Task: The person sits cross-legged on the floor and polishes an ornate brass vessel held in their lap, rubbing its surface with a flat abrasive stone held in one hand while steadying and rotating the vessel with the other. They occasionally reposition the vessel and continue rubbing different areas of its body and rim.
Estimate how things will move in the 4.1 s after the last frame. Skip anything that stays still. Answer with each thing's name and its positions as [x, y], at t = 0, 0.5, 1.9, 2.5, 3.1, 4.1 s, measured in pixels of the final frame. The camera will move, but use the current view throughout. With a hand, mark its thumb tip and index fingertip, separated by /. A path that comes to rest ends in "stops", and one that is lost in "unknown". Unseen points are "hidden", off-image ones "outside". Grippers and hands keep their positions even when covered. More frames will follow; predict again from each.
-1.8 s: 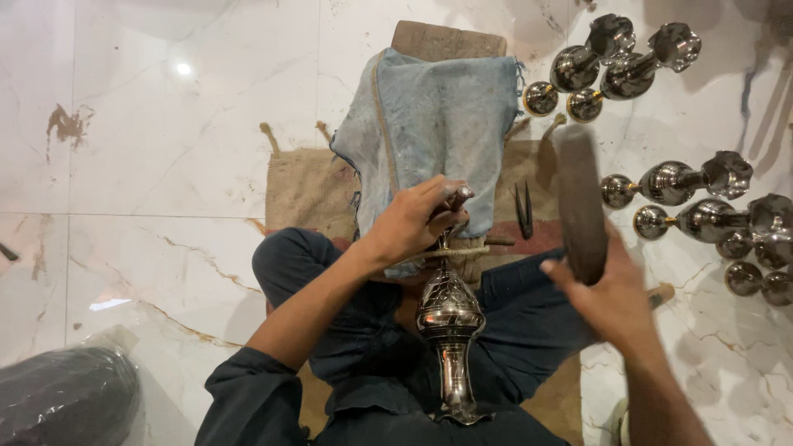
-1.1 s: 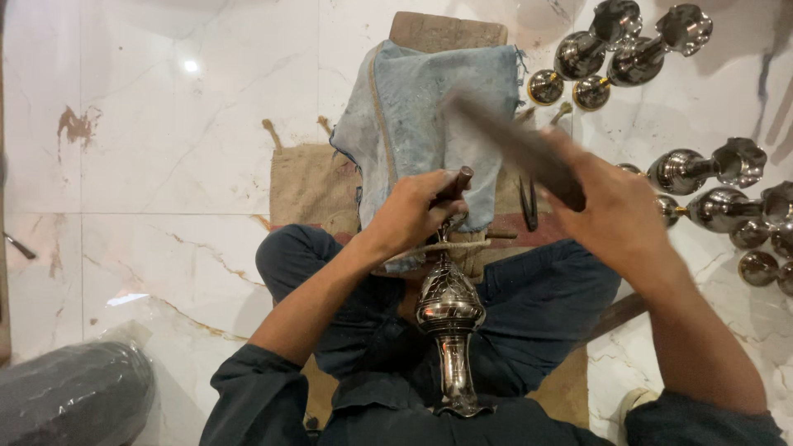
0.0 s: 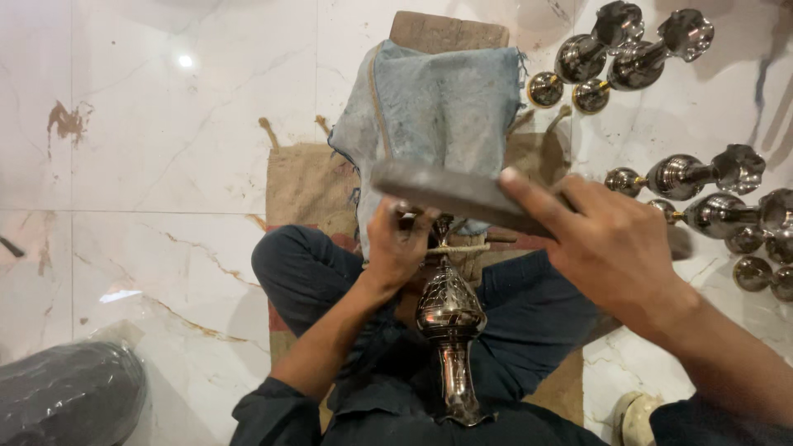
long flat dark bar: [527, 211] [543, 176] [539, 284] [567, 213] [559, 217] [434, 188]
small metal chisel: [406, 217] [400, 222] [433, 206] [432, 215] [439, 225] [383, 237]
left hand: [437, 211]/[425, 196] [426, 215]/[412, 205] [451, 226]/[445, 200] [448, 229]/[444, 205] [447, 234]/[450, 215] [402, 227]/[390, 220]
right hand: [520, 231]/[510, 177] [513, 182]/[450, 147] [508, 303]/[524, 263] [536, 227]/[513, 168] [552, 229]/[546, 174] [439, 205]/[387, 156]

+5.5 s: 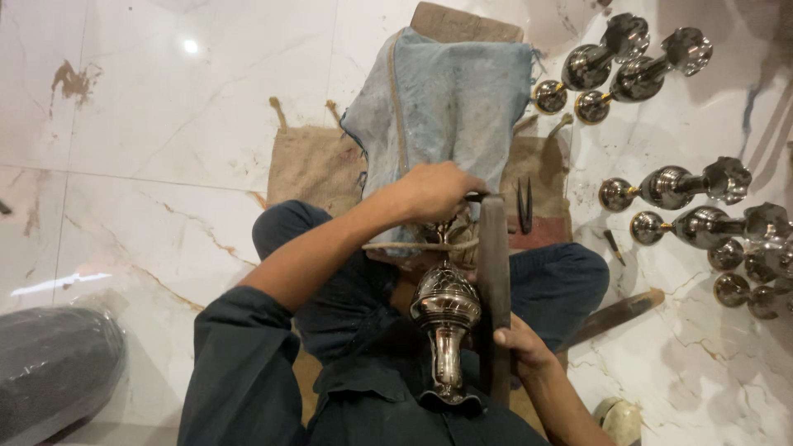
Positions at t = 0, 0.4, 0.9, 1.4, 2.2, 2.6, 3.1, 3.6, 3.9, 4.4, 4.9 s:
long flat dark bar: [497, 295] [569, 288] [549, 211] [546, 173] [592, 185] [588, 200] [488, 307] [482, 300] stops
small metal chisel: [472, 196] [438, 181] [433, 191] [431, 188] [433, 186] [418, 198] [422, 232] [415, 214] [413, 207] [418, 204] [419, 204]
ornate metal vase: [446, 304] [446, 302] [446, 302] [446, 302] [446, 302] [446, 302] [446, 302] [493, 293] [636, 190] [661, 133] [664, 137]
pale rope loop: [428, 247] [428, 247] [428, 247] [428, 247] [428, 247] [428, 247] [453, 234] [459, 218] [458, 216] [459, 210] [458, 209]
left hand: [464, 206]/[485, 191] [451, 192]/[442, 168] [447, 204]/[443, 176] [446, 201]/[442, 179] [446, 203]/[449, 183] [436, 200]/[426, 190] [414, 243]/[430, 224] [421, 213]/[426, 207] [424, 212]/[423, 207] [423, 207]/[422, 200] [425, 207]/[424, 198]
right hand: [498, 336]/[470, 280] [531, 286]/[545, 274] [532, 245]/[567, 187] [563, 197]/[525, 144] [573, 201]/[543, 142] [577, 207]/[511, 166] [487, 338]/[503, 302] [491, 331]/[522, 293] [646, 188]/[668, 172] [675, 108]/[705, 113] [654, 26]/[716, 5]

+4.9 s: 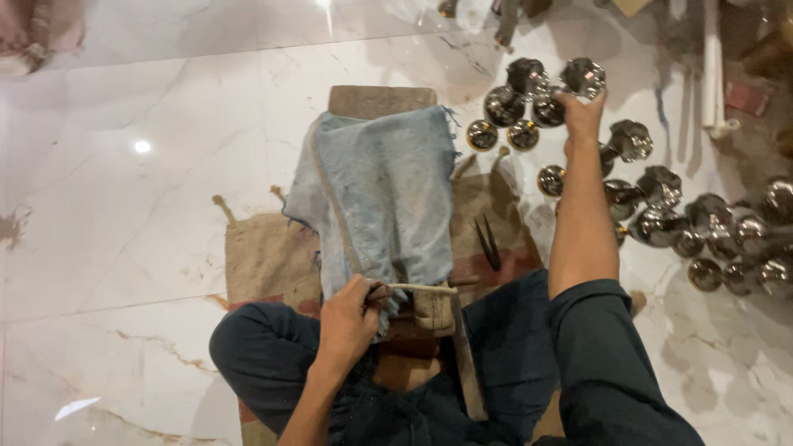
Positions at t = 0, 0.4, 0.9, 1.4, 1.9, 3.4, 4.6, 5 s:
long flat dark bar: [467, 362] [467, 362] [467, 362] hidden hidden [515, 235] [514, 185] [503, 240]
small metal chisel: [375, 294] [380, 290] [376, 290] [371, 339] [317, 249] [433, 225] [367, 245] [375, 250]
ornate metal vase: [551, 109] [546, 127] [567, 309] [423, 375] [418, 358] [413, 351] stops
pale rope loop: [416, 287] [419, 285] [410, 288] [394, 333] [401, 300] stops
left hand: [382, 295]/[379, 286] [382, 292]/[378, 284] [387, 293]/[381, 288] [381, 350]/[393, 335] [330, 259]/[327, 239] [431, 248]/[435, 223] [393, 246]/[379, 229] [409, 245]/[398, 231]
right hand: [550, 77]/[598, 49] [532, 99]/[589, 89] [620, 354]/[646, 328] outside [435, 434]/[431, 427] [529, 270]/[518, 211] [489, 239]/[530, 148] [539, 258]/[488, 211]

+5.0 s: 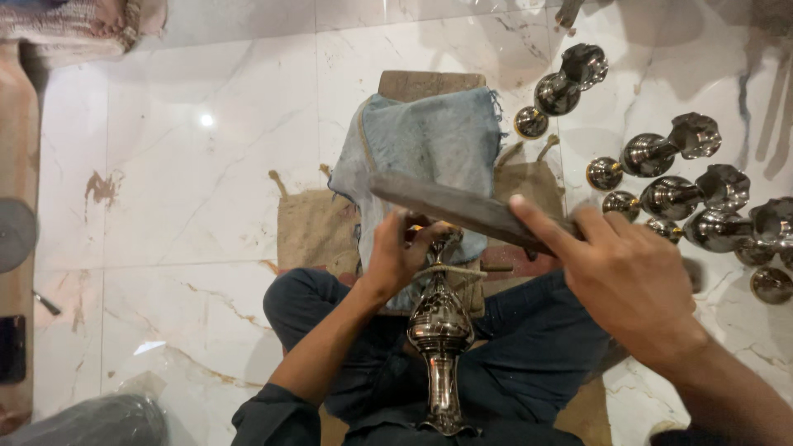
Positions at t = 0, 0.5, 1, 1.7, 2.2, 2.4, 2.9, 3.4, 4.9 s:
long flat dark bar: [533, 229] [550, 256] [543, 270] [506, 316] [563, 256] [585, 242] [548, 226] [575, 218] [539, 234]
small metal chisel: [413, 230] [460, 237] [408, 198] [439, 209] [471, 236] [456, 233] [455, 232] [457, 234] [422, 245]
ornate metal vase: [440, 323] [440, 323] [440, 323] [444, 344] stops
left hand: [443, 228]/[434, 214] [472, 249]/[475, 230] [423, 216]/[423, 199] [446, 234]/[445, 212] [466, 257]/[483, 222] [460, 255]/[473, 222] [459, 251]/[465, 227] [458, 253]/[470, 227] [428, 242]/[426, 227]
right hand: [567, 249]/[520, 201] [556, 275]/[558, 226] [505, 312]/[519, 284] [489, 366]/[475, 315] [548, 282]/[582, 231] [564, 268]/[608, 216] [540, 256]/[566, 196] [537, 247]/[571, 204] [530, 255]/[489, 200]

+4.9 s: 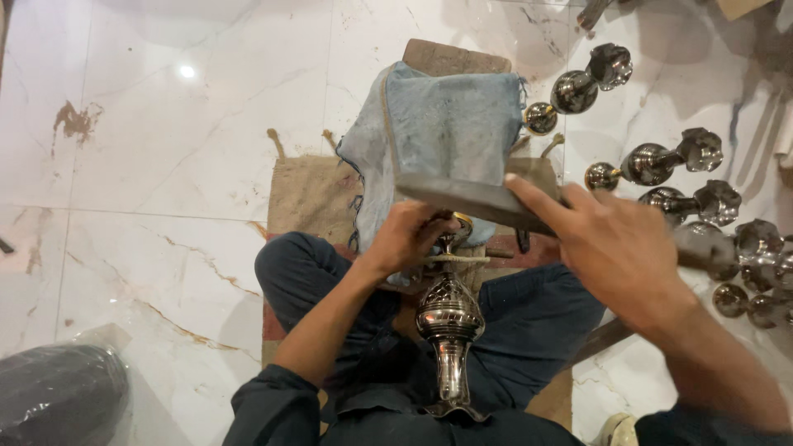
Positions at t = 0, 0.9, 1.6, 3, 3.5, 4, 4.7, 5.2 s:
long flat dark bar: [564, 219] [517, 307] [572, 243] [565, 218] [507, 170] [551, 204] [514, 312] [567, 260]
small metal chisel: [437, 219] [445, 207] [461, 210] [449, 219] [406, 225] [414, 229] [495, 226] [465, 221]
ornate metal vase: [450, 313] [452, 324] [451, 320] [451, 320] [451, 320] [451, 320] [457, 330] [454, 330]
left hand: [444, 218]/[444, 203] [438, 225]/[445, 206] [468, 226]/[469, 195] [460, 228]/[456, 209] [428, 223]/[415, 210] [437, 222]/[429, 212] [472, 231]/[489, 222] [469, 240]/[474, 210]
right hand: [550, 240]/[520, 181] [497, 333]/[491, 297] [564, 270]/[604, 218] [548, 235]/[535, 173] [487, 186]/[486, 116] [525, 229]/[484, 162] [496, 354]/[487, 322] [538, 300]/[578, 250]

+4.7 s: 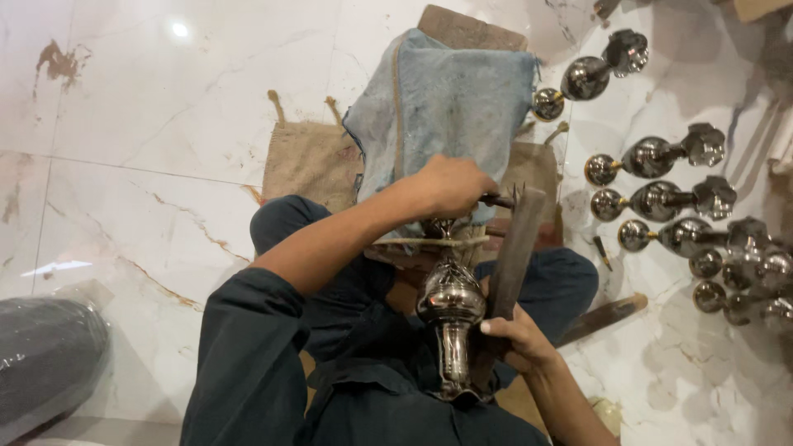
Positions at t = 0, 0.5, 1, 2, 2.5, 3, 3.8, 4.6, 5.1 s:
long flat dark bar: [507, 285] [557, 238] [562, 195] [569, 233] [483, 316] [501, 330] stops
small metal chisel: [496, 199] [469, 189] [470, 183] [449, 196] [424, 235] [426, 218] stops
ornate metal vase: [451, 297] [448, 296] [448, 296] [448, 296] [448, 296] [524, 280] [641, 104] [634, 112] [634, 112]
ornate metal vase: [586, 78] [586, 78] [586, 78] [586, 78] [586, 78] [586, 78] [586, 78] [570, 120] [524, 279]
pale rope loop: [434, 242] [434, 242] [434, 242] [434, 242] [463, 239] [463, 225] stops
left hand: [473, 203]/[490, 195] [472, 209]/[478, 179] [476, 204]/[478, 177] [459, 200]/[455, 184] [419, 248]/[434, 230] [425, 224]/[434, 213] [421, 219]/[429, 207] [421, 218]/[428, 206] [436, 222]/[430, 216]
right hand: [486, 323]/[479, 294] [532, 273]/[574, 228] [558, 201]/[571, 139] [570, 228]/[543, 179] [476, 337]/[502, 300] [545, 305]/[560, 271] [647, 85]/[668, 88] [563, 99]/[623, 83] [552, 314]/[565, 281]

